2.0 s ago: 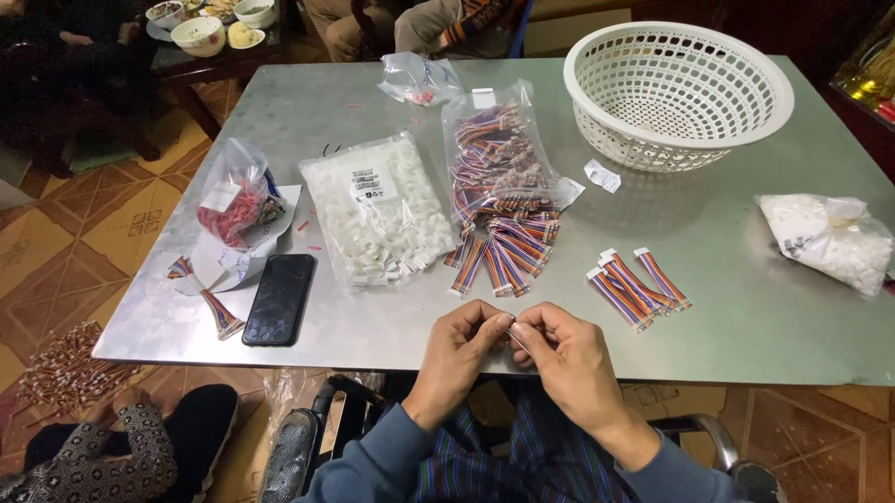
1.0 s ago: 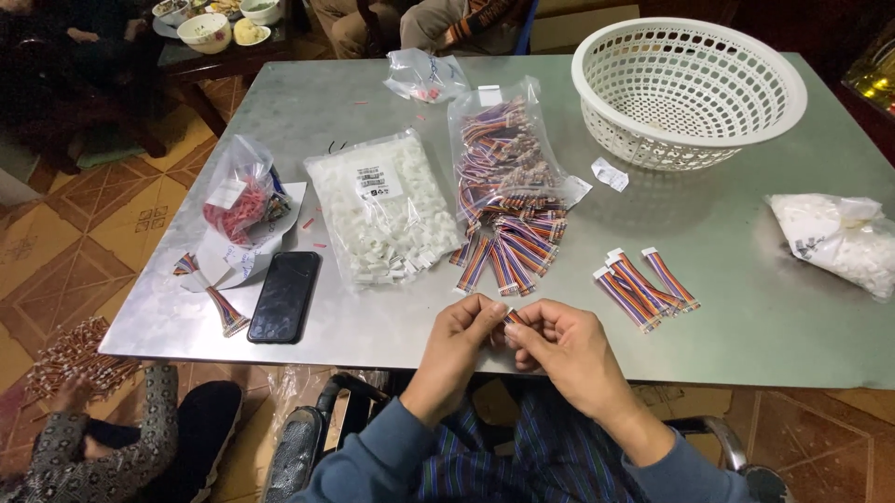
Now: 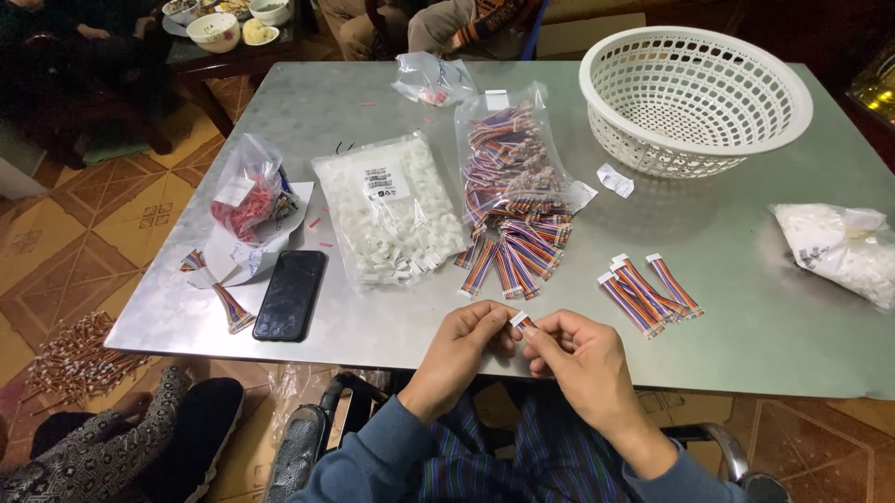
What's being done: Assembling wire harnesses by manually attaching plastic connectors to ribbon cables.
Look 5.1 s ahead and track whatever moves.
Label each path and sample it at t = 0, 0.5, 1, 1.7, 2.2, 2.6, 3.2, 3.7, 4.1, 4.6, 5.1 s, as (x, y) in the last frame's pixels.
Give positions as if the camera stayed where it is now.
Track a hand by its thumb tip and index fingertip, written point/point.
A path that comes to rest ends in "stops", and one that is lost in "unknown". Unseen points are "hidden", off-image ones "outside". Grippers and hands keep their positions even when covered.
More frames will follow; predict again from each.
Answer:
multicolored ribbon cable with white connector: (527, 328) (530, 330) (536, 332) (621, 290) (638, 291) stops
multicolored ribbon cable: (478, 267) (478, 267) (478, 267) (478, 267) (487, 232) (530, 301) (540, 313) (540, 328) (540, 335) (531, 379) (536, 375)
left hand: (506, 309)/(520, 331) (496, 333)/(524, 330) (523, 319)/(520, 335) (478, 288)/(462, 280) (450, 251)/(456, 236) (524, 326)/(507, 300) (530, 343)/(511, 293) (531, 353)/(508, 280) (534, 363)/(511, 285) (530, 340)/(524, 343) (520, 332)/(512, 343)
right hand: (527, 332)/(524, 341) (526, 334)/(527, 347) (523, 338)/(527, 350) (598, 286)/(606, 272) (508, 328)/(512, 290) (513, 320)/(512, 325) (523, 329)/(527, 339) (518, 336)/(526, 350) (521, 330)/(530, 345) (513, 349)/(521, 364) (514, 351)/(516, 360)

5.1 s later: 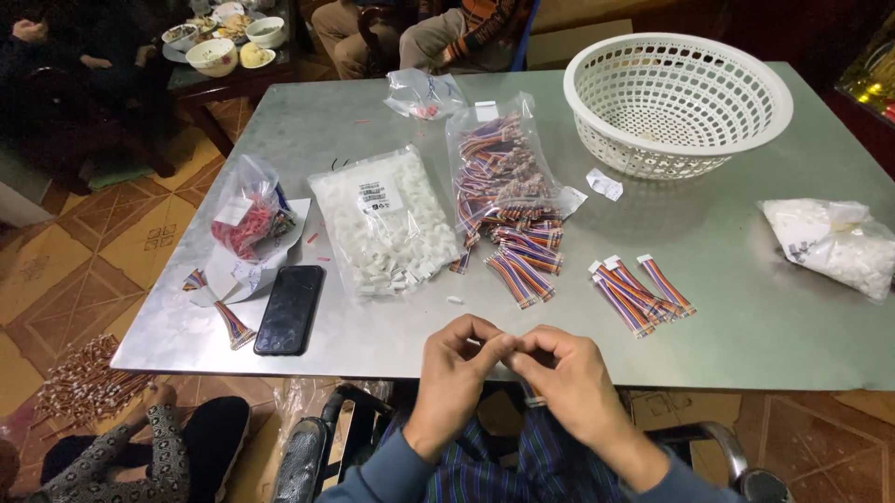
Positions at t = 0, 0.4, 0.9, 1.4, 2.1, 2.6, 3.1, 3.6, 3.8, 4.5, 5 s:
multicolored ribbon cable: (526, 377) (512, 349) (548, 343) (535, 333) (531, 337) (534, 341) (534, 348) (537, 347) (534, 346) stops
small white plastic connector: (454, 299) (454, 299) (454, 299) (505, 319) (509, 325) (513, 330) stops
left hand: (512, 336)/(504, 347) (503, 327)/(495, 347) (462, 308)/(461, 283) (503, 318)/(508, 309) (506, 322)/(514, 316) (512, 326)/(517, 322) (513, 340)/(519, 329) (511, 338)/(515, 322) stops
right hand: (508, 356)/(510, 364) (506, 346)/(502, 351) (527, 326)/(529, 339) (530, 330)/(525, 337) (526, 335)/(526, 346) (528, 335)/(532, 355) (526, 344)/(531, 358) (522, 344)/(523, 351) stops

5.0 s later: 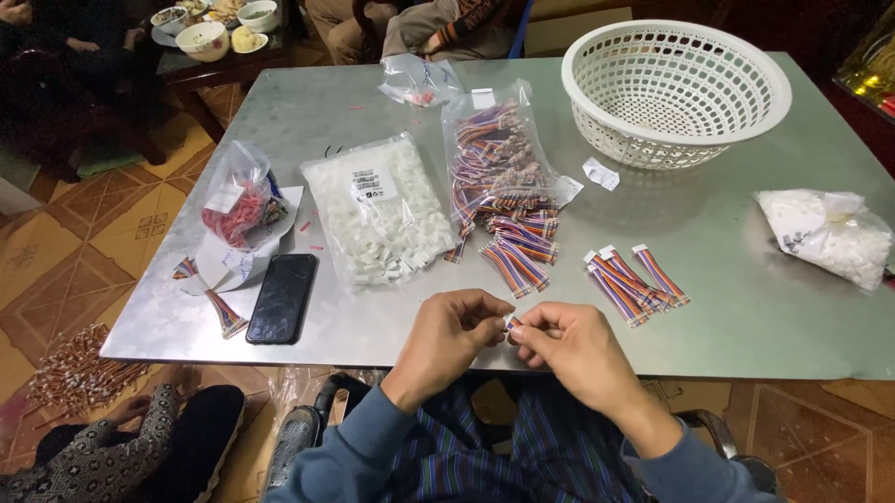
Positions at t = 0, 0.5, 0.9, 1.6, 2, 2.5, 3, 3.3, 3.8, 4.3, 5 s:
multicolored ribbon cable: (523, 331) (516, 323) (518, 323) (516, 322) (517, 321) (512, 321) (606, 283) (621, 284) stops
multicolored ribbon cable: (505, 270) (505, 270) (505, 270) (505, 270) (505, 270) (505, 270) (505, 270) (495, 263) (472, 266) (521, 314) (518, 323)
left hand: (503, 323)/(509, 311) (502, 305)/(502, 325) (508, 311)/(510, 324) (502, 304)/(500, 327) (504, 307)/(502, 331) (503, 302)/(502, 327) (549, 283)/(493, 275) (498, 289)/(476, 282) (474, 296)/(457, 290) (512, 343)/(508, 339) (513, 349)/(513, 359)
right hand: (518, 334)/(512, 338) (510, 324)/(510, 333) (514, 323)/(509, 329) (508, 326)/(512, 336) (510, 328)/(511, 338) (508, 324)/(512, 339) (589, 280)/(587, 266) (526, 321)/(517, 291) (514, 320)/(525, 285) (510, 315)/(521, 337) (506, 336)/(515, 343)

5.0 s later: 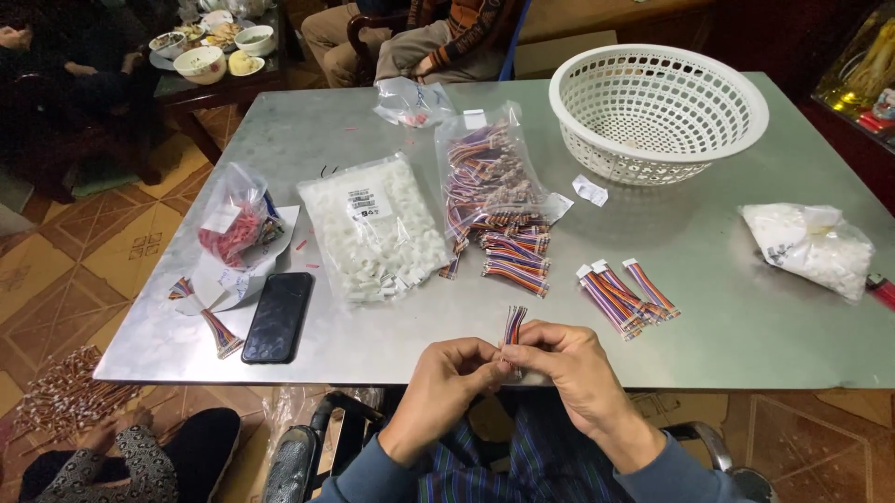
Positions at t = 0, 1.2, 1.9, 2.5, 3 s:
multicolored ribbon cable: (513, 337) (509, 388) (526, 393) (504, 346) (536, 342)
left hand: (508, 362)/(508, 373) (508, 342)/(504, 350) (518, 349)/(511, 353) (496, 328)/(488, 346) (426, 283)/(409, 260)
right hand: (502, 350)/(511, 357) (497, 364)/(503, 371) (505, 367)/(516, 378) (495, 340)/(490, 349) (520, 329)/(519, 341)

